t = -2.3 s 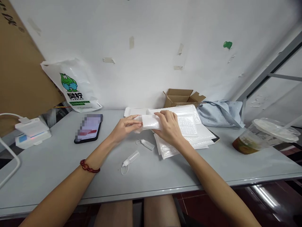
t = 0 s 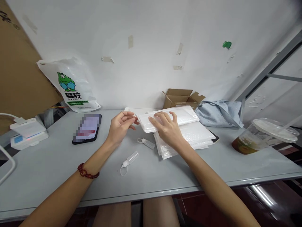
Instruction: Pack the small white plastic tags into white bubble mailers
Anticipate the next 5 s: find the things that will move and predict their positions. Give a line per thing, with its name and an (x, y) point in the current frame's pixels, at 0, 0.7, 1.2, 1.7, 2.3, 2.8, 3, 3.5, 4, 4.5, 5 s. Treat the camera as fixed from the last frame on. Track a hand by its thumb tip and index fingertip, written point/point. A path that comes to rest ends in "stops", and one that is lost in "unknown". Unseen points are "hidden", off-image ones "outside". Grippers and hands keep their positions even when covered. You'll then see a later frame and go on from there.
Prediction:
white bubble mailer: (168, 119) (179, 119) (192, 124) (188, 134) (187, 131) stops
white bubble mailer: (141, 110) (141, 110) (141, 110) (141, 110) (141, 110) (141, 113) (142, 112) (139, 107) (160, 114) (159, 119) (166, 123)
left hand: (137, 118)/(135, 115) (149, 122)/(150, 123) (160, 134)/(158, 134) (128, 121)/(131, 120) (129, 121)/(131, 118) (127, 119)/(128, 115) (127, 120)/(129, 114) (115, 109)/(116, 109) (138, 123)/(141, 120) (130, 112)/(137, 117) (145, 127)/(144, 132)
right hand: (162, 122)/(151, 118) (165, 117)/(159, 119) (160, 117)/(166, 120) (161, 118)/(165, 121) (151, 127)/(160, 127) (150, 127)/(157, 128) (152, 125)/(158, 126) (156, 121)/(157, 118) (170, 115)/(164, 117) (162, 123)/(158, 123) (155, 134)/(155, 120)

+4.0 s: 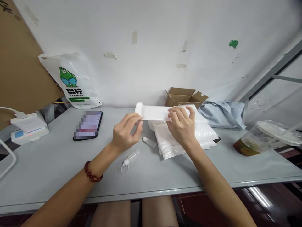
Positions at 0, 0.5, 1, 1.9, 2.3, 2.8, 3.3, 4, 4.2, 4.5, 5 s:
white bubble mailer: (163, 113) (161, 118) (169, 123) (174, 123) stops
small white plastic tag with loop: (149, 142) (149, 142) (149, 142) (131, 117) (137, 116) (139, 118) (140, 121) hidden hidden hidden hidden
small white plastic tag with loop: (131, 158) (131, 158) (131, 158) (131, 158) (131, 158) (131, 158) (131, 158) (131, 158) (131, 158) (131, 153) (137, 113)
left hand: (140, 122)/(143, 119) (132, 110)/(139, 116) (147, 127)/(146, 132) (127, 119)/(126, 121) (133, 117)/(133, 118) (136, 117)/(136, 118) (137, 121)/(139, 123) (140, 123)/(142, 124) (137, 150)/(133, 149) (141, 149)/(138, 149) (138, 116)/(133, 111)
right hand: (173, 115)/(166, 117) (164, 123)/(159, 123) (156, 134)/(157, 120) (155, 130)/(161, 117) (155, 130)/(158, 118) (156, 127)/(159, 112) (156, 128)/(159, 113) (155, 129)/(156, 115) (154, 130)/(156, 115) (156, 125)/(159, 108) (155, 127)/(160, 106)

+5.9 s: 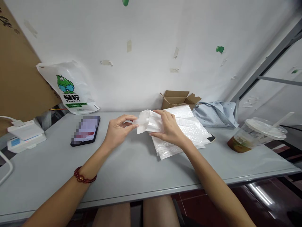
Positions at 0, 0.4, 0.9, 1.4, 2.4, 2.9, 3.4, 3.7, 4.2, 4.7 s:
white bubble mailer: (168, 125) (167, 128) (168, 128) (168, 128) (164, 130) (150, 126) (155, 126) (160, 121) (168, 119) (171, 115)
left hand: (140, 124)/(137, 120) (142, 129)/(144, 126) (143, 128)/(148, 127) (143, 129)/(147, 131) (145, 135)/(144, 133) (143, 128)/(143, 125) (144, 131)/(144, 128) (140, 122)/(139, 128) (143, 129)/(147, 122) (149, 129)/(146, 126)
right hand: (150, 132)/(152, 111) (148, 138)/(146, 118) (151, 136)/(145, 120) (149, 134)/(145, 121) (147, 138)/(142, 124) (155, 130)/(141, 122) (151, 131)/(138, 126) (158, 126)/(148, 122) (158, 123)/(150, 123) (158, 120)/(152, 116)

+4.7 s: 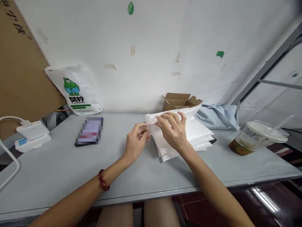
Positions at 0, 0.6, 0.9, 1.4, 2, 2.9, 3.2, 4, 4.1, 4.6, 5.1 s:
white bubble mailer: (173, 117) (182, 129) (182, 128) (182, 127) (185, 127) hidden hidden hidden hidden hidden hidden
stack of white bubble mailers: (182, 136) (182, 136) (182, 136) (180, 133) (179, 134) (164, 129) (168, 128) (169, 133) (170, 133) (169, 131) (166, 136)
left hand: (151, 131)/(148, 127) (157, 137)/(158, 133) (158, 140)/(160, 140) (161, 138)/(157, 140) (162, 148)/(160, 143) (136, 130)/(132, 117) (138, 134)/(143, 120) (154, 153)/(157, 128) (153, 153)/(158, 130) (149, 149)/(157, 126) (143, 149)/(154, 127)
right hand: (161, 122)/(154, 118) (158, 122)/(158, 120) (158, 124)/(159, 125) (157, 126)/(158, 126) (153, 128)/(155, 129) (191, 113)/(192, 126) unknown

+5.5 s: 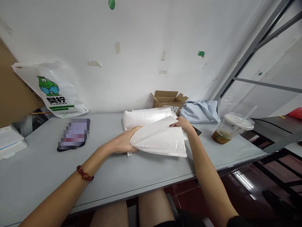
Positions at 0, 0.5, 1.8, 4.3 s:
stack of white bubble mailers: (155, 131) (155, 129) (144, 113) (132, 108)
left hand: (135, 149)/(146, 128) (139, 141)/(140, 128) (138, 135)/(138, 115) (129, 124)/(124, 106)
right hand: (171, 123)/(171, 126) (172, 116)/(177, 122) (144, 130)/(141, 121) (137, 125)/(140, 112)

